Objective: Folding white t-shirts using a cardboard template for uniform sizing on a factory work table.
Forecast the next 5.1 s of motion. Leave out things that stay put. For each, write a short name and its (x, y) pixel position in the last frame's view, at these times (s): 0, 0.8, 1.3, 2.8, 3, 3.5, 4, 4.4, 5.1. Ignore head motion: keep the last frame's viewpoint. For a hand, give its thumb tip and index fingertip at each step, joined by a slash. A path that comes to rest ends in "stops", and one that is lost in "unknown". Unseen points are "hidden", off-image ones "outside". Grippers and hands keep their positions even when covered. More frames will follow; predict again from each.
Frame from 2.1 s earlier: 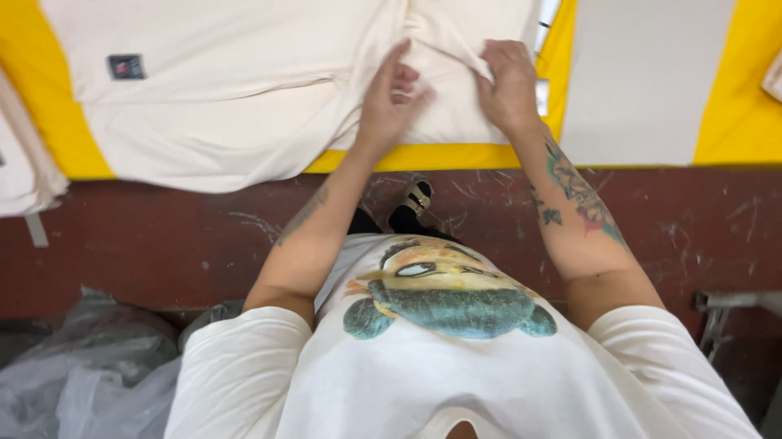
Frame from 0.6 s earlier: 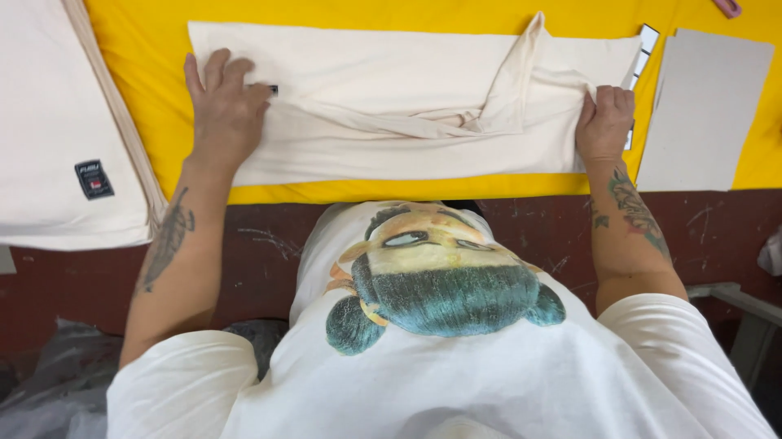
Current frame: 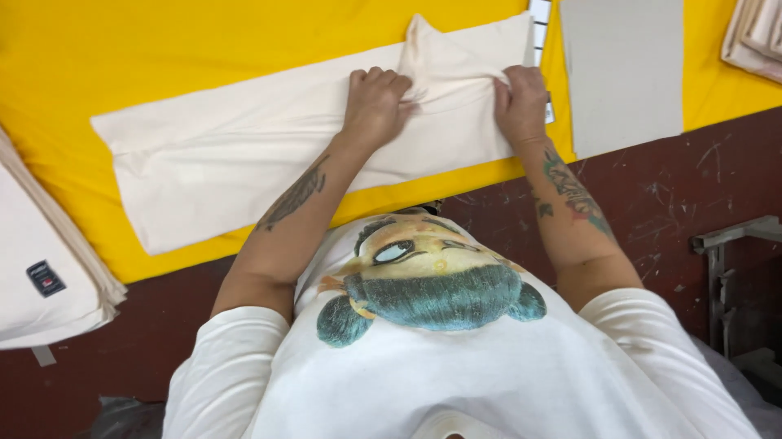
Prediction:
cream white t-shirt with hang tags: (318, 134) (338, 135) (333, 137) (379, 133) (379, 136) (394, 124) (403, 114) (414, 119) (401, 130)
left hand: (416, 109)/(407, 74) (178, 147)/(170, 142) (133, 163)/(113, 137) (481, 125)/(499, 105) (479, 123)/(498, 104) (515, 67)/(507, 59) (506, 15)/(497, 24) (513, 45)/(504, 49) (488, 101)/(502, 98)
right hand: (502, 78)/(504, 74) (503, 58)/(509, 66) (503, 59)/(514, 63) (548, 154)/(549, 149) (517, 167)/(532, 164) (523, 121)/(548, 98) (529, 93)/(536, 91) (522, 93)/(543, 58) (509, 84)/(518, 77)

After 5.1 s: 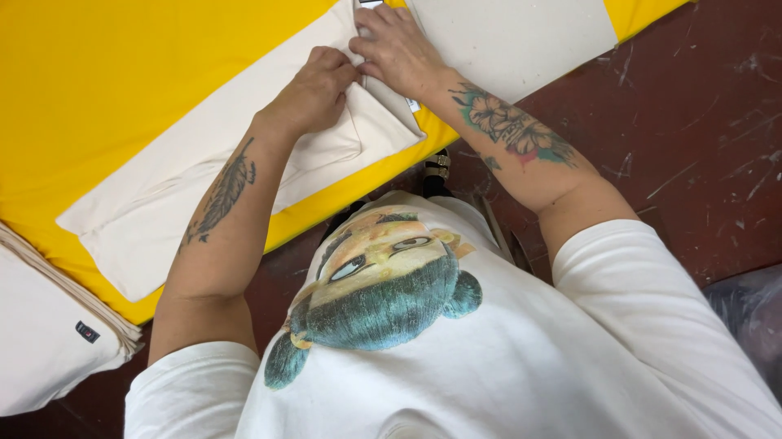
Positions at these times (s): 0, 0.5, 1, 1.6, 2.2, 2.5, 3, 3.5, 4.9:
cream white t-shirt with hang tags: (244, 161) (242, 164) (229, 174) (214, 179) (199, 192) (204, 193) (222, 174) (201, 170) (345, 79)
left hand: (342, 90)/(358, 79) (342, 79)/(344, 70) (296, 96)/(298, 95) (193, 160)/(162, 149) (324, 196)/(329, 185) (380, 236)/(404, 233) (144, 225)/(112, 223) (66, 246)/(71, 204) (324, 149)/(309, 126)
right hand: (357, 62)/(359, 53) (356, 103)/(361, 79) (349, 67)/(354, 63) (297, 141)/(281, 121) (282, 146)/(272, 113) (297, 139)/(281, 111) (324, 128)/(305, 131) (300, 168)/(289, 127) (426, 68)/(437, 31)

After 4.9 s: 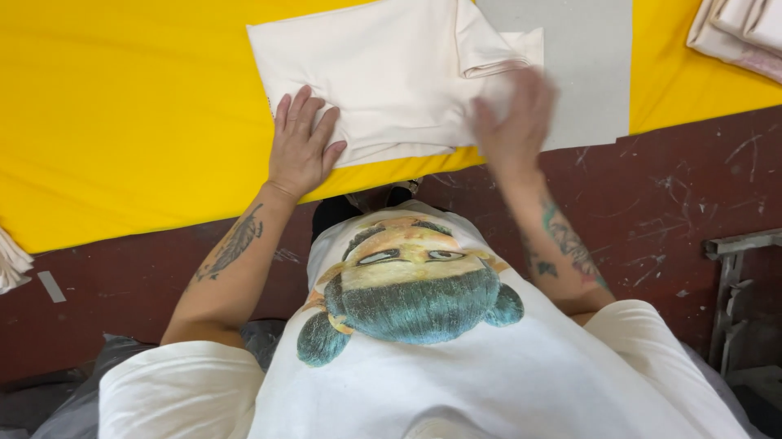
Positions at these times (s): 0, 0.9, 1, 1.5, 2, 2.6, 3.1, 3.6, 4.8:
cream white t-shirt with hang tags: (391, 83) (420, 80) (412, 91) (408, 74) (428, 28) (277, 91) (265, 92) (273, 87) (282, 85)
left hand: (344, 140)/(336, 112) (359, 169)/(368, 128) (360, 170)/(370, 130) (295, 102)/(264, 74) (283, 42)/(326, 9) (118, 127)/(132, 107) (166, 128)/(129, 90) (320, 94)/(314, 34) outside
right hand: (466, 103)/(490, 77) (564, 76)/(568, 95) (552, 80)/(560, 84) (396, 94)/(429, 44) (499, 36)/(476, 28) (392, 46)/(422, 47) (402, 65)/(417, 56) (388, 59)/(413, 66) (299, 50)/(310, 57)

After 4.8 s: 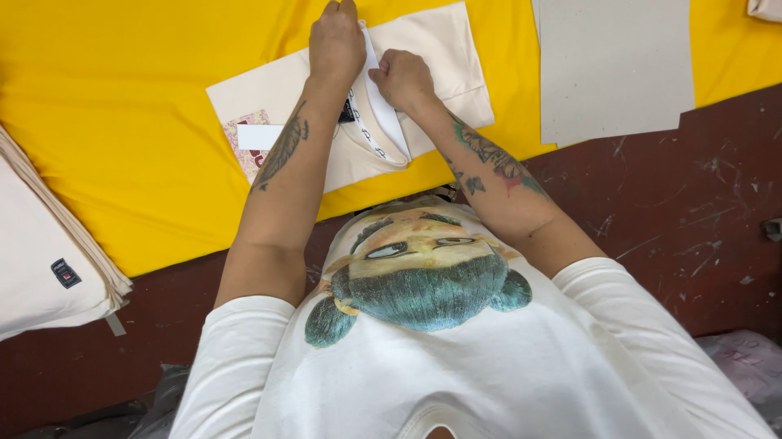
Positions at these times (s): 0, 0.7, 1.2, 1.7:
left hand: (350, 24)/(351, 15) (351, 41)/(351, 45) (395, 134)/(410, 135) (399, 119)/(402, 126)
right hand: (372, 69)/(381, 75) (378, 67)/(387, 65) (408, 159)/(411, 158) (416, 140)/(414, 140)

